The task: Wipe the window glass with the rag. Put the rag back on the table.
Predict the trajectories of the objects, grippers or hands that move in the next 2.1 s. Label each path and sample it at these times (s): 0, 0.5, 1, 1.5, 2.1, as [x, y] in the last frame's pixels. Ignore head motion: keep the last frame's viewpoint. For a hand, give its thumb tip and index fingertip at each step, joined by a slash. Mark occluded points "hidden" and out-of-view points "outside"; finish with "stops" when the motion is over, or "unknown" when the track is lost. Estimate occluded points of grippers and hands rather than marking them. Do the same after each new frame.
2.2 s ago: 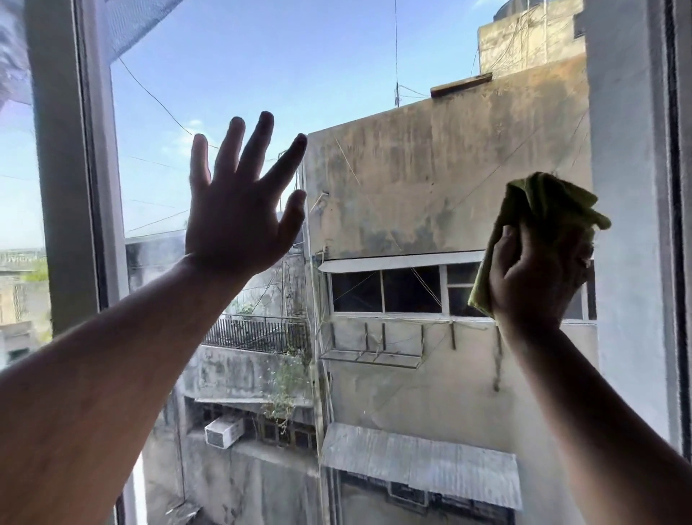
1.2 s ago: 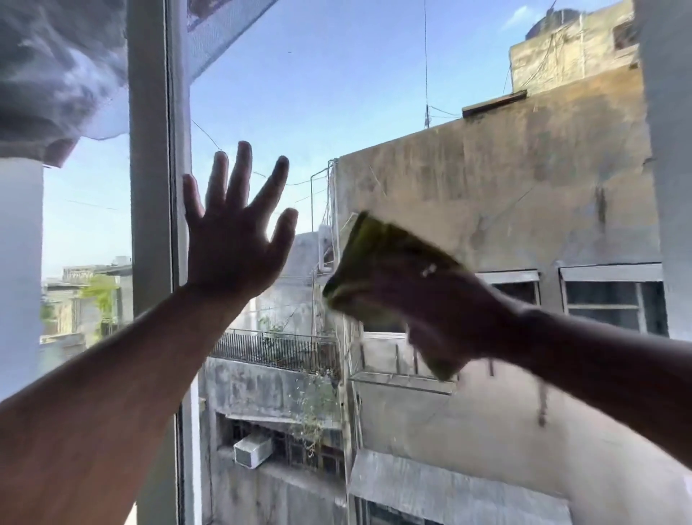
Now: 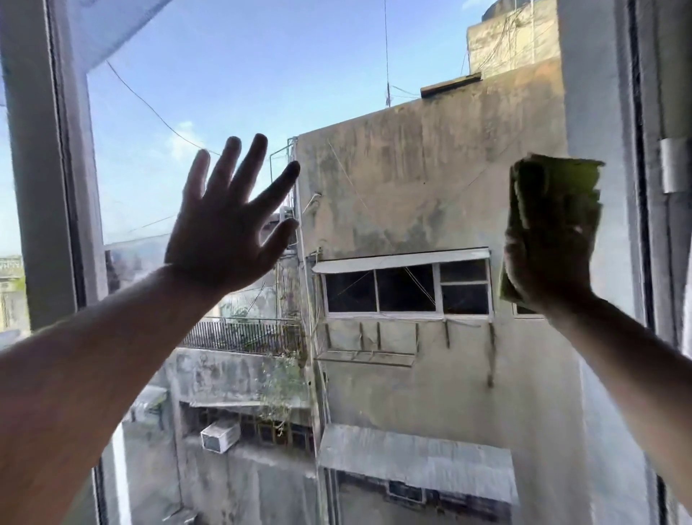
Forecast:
green folded rag: [552, 222] [439, 308] [320, 397] [337, 427] outside
left hand: [291, 216]/[286, 162] [290, 219]/[285, 165] [282, 241]/[280, 192] [323, 424]/[291, 398] outside

